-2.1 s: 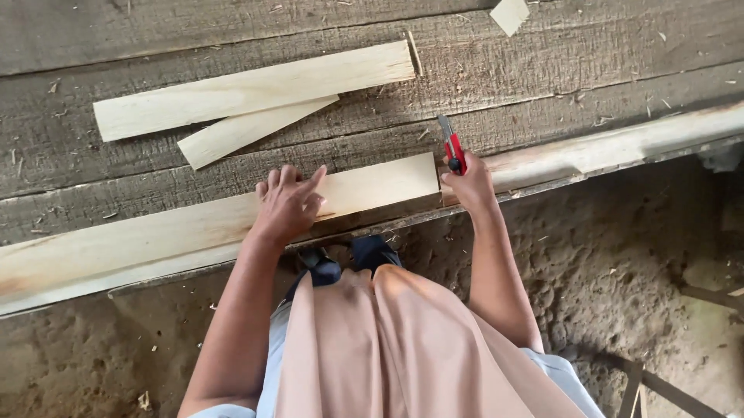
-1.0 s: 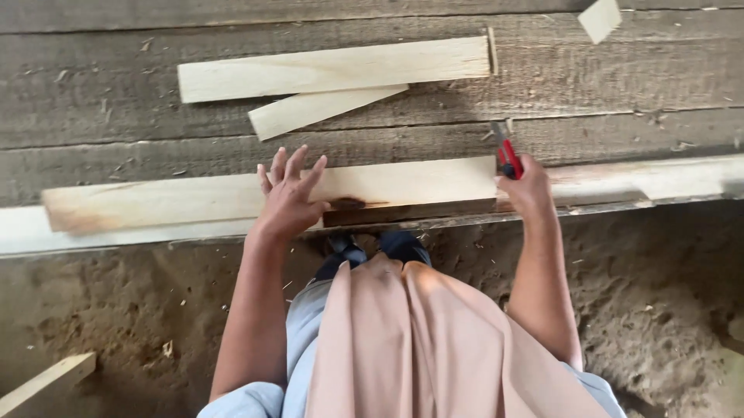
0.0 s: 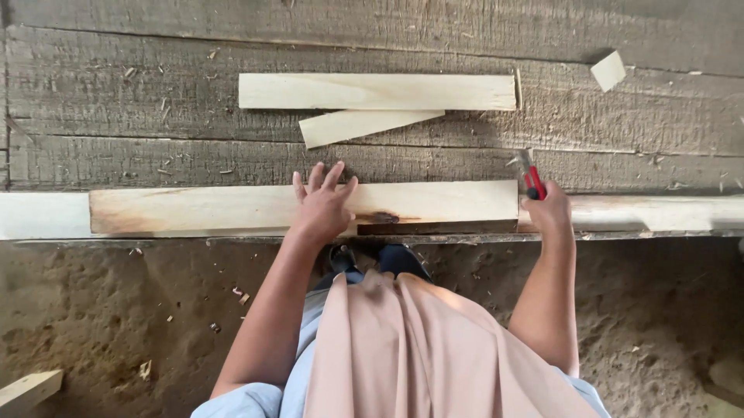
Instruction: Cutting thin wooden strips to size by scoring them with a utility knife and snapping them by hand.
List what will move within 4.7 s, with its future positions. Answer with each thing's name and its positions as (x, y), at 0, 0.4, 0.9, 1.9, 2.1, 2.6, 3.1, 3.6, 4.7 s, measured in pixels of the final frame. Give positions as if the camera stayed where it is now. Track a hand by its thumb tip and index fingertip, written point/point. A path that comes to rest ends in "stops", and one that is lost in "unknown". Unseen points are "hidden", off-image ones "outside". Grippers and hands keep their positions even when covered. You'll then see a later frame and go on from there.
red utility knife: (531, 178) (447, 133) (430, 121) (423, 188) (412, 198) (408, 196) (406, 196) (406, 196) (399, 210)
long wooden strip with brown-stained end: (305, 207) (329, 214) stops
short pale wooden strip: (370, 122) (370, 122) (379, 148) (364, 157) (368, 157) (383, 152) (381, 150) (373, 150) (364, 150)
left hand: (353, 219)/(355, 183) (349, 211)/(352, 195) (336, 175)/(325, 159) (349, 194)/(345, 159) (349, 194)/(350, 162) (366, 221)/(362, 175) (366, 221)/(361, 177) stops
right hand: (524, 206)/(534, 192) (439, 144)/(444, 135) (428, 123)/(432, 120) (408, 209)/(414, 202) (404, 216)/(412, 208) (397, 218)/(407, 203) (397, 219)/(407, 200) (395, 216)/(405, 202) (394, 212)/(401, 214)

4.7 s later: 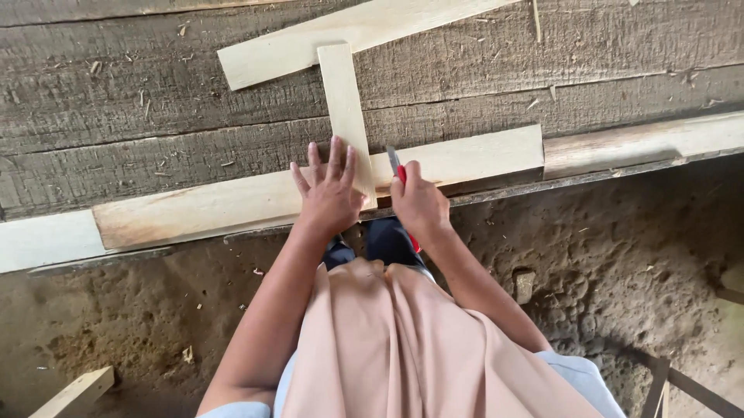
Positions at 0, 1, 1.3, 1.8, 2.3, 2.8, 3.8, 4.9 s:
red utility knife: (400, 176) (386, 190) (388, 200) (386, 200) (387, 189) (391, 201) (387, 190) (394, 196)
left hand: (362, 194)/(353, 150) (360, 182)/(356, 146) (353, 183)/(358, 143) (372, 188)/(357, 137) (352, 196)/(361, 145) (348, 190)/(361, 143) (341, 189)/(360, 146) (343, 186)/(363, 144)
right hand: (394, 180)/(403, 181) (380, 178)/(383, 175) (381, 187)/(385, 183) (387, 216)/(395, 214) (379, 176)/(386, 172) (382, 182)/(385, 179) (381, 176)/(388, 173) (388, 179)/(395, 177)

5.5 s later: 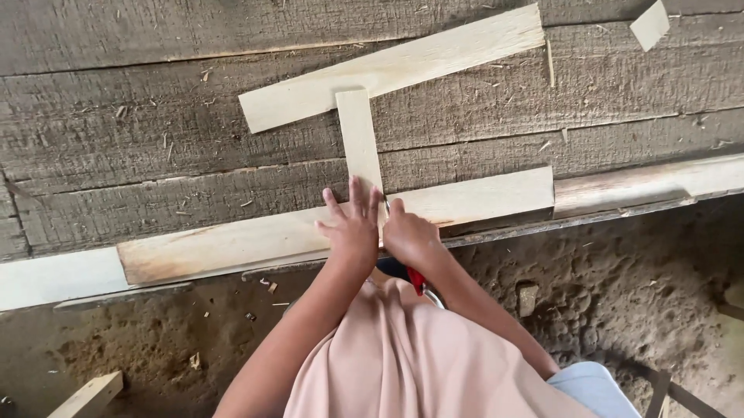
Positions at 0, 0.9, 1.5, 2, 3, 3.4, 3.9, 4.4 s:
red utility knife: (401, 242) (393, 243) (416, 267) (401, 242) (407, 264) (403, 251) (405, 235) (402, 244)
left hand: (353, 234)/(375, 190) (380, 239)/(373, 190) (373, 244)/(374, 192) (362, 232)/(376, 192) (384, 242)/(379, 191) (385, 240)/(379, 187) (362, 241)/(377, 189) (364, 231)/(377, 192)
right hand: (393, 222)/(397, 217) (401, 261)/(401, 260) (405, 256)/(412, 250) (392, 225)/(397, 219) (404, 260)/(408, 254) (404, 261)/(409, 258) (398, 217)/(405, 214) (393, 220)/(398, 218)

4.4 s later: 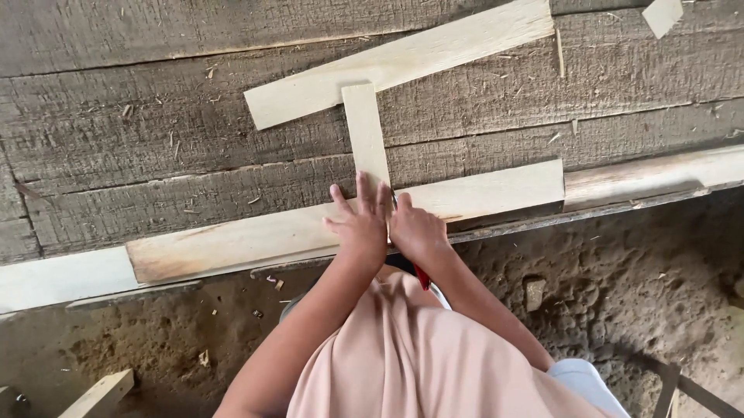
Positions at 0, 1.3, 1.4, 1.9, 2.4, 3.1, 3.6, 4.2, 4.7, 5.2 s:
red utility knife: (407, 238) (446, 197) (446, 161) (474, 157) stops
left hand: (369, 226)/(382, 187) (383, 236)/(383, 185) (382, 237)/(381, 187) (386, 234)/(374, 182) (388, 233)/(374, 185) (393, 235)/(382, 186) (393, 234)/(381, 185) (395, 231)/(380, 183) (396, 221)/(388, 186) (392, 216)/(391, 185)
right hand: (398, 214)/(403, 213) (439, 180)/(441, 170) (442, 156)/(442, 134) (418, 236)/(424, 225) (417, 233)/(426, 233) (412, 231)/(423, 233) (410, 231)/(419, 233) (407, 234)/(414, 228) (455, 193)/(467, 176) (447, 187)/(466, 182)

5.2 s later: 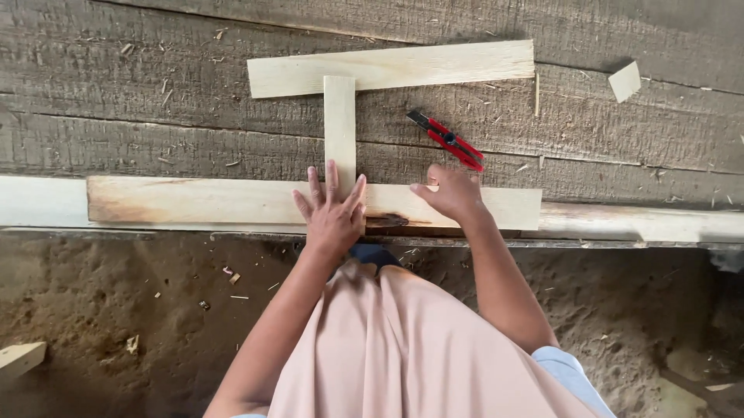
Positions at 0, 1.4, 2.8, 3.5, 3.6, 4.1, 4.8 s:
red utility knife: (446, 138) (446, 138) (446, 138) (446, 138) (446, 138) (441, 146) (481, 142)
long wooden strip with brown-stained end: (314, 203) (345, 194) (381, 193) (364, 209) (361, 209) (354, 187) (354, 187)
short pale wooden strip: (341, 153) (329, 134) (295, 155) (295, 155) (295, 155) (295, 155) (354, 80)
left hand: (360, 206)/(363, 177) (342, 170)/(360, 126) (408, 155)/(384, 183) (434, 225)/(411, 212) (428, 222)/(407, 212) (382, 186)/(384, 173) (369, 143)/(367, 112)
right hand: (415, 189)/(433, 190) (441, 174)/(454, 174) (478, 148)/(495, 179) (456, 185)/(461, 174) (446, 190)/(454, 175) (444, 151)/(450, 133) (451, 152)/(461, 152)

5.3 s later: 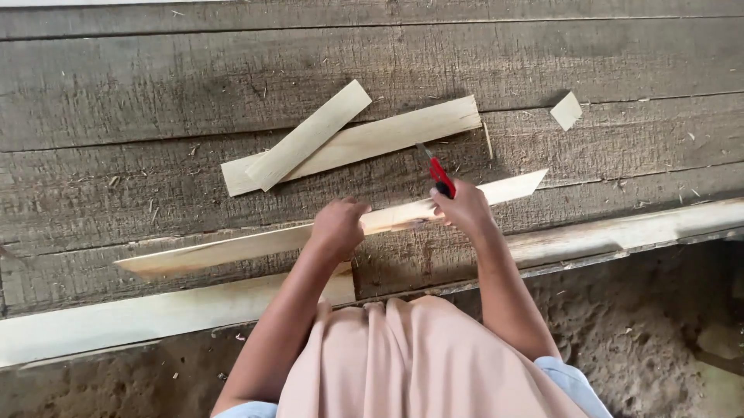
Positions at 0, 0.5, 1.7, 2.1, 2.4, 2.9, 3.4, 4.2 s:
red utility knife: (439, 175) (470, 189) (403, 196) (403, 189) (397, 186) (398, 193) (407, 212) (420, 235)
long wooden strip with brown-stained end: (339, 230) (353, 199) (286, 201) (285, 217) (280, 223) (277, 257) (304, 271) (286, 247)
left hand: (355, 224)/(364, 217) (385, 238)/(374, 241) (371, 209)/(364, 203) (359, 209)/(339, 178) (364, 213)/(360, 198) (380, 215)/(366, 191) (383, 215)/(376, 191) (379, 223)/(362, 195)
right hand: (432, 197)/(437, 200) (438, 198)/(447, 199) (392, 226)/(399, 200) (389, 224)/(396, 196) (388, 224)/(395, 197) (389, 231)/(393, 202) (398, 254)/(403, 226) (400, 261)/(404, 232)

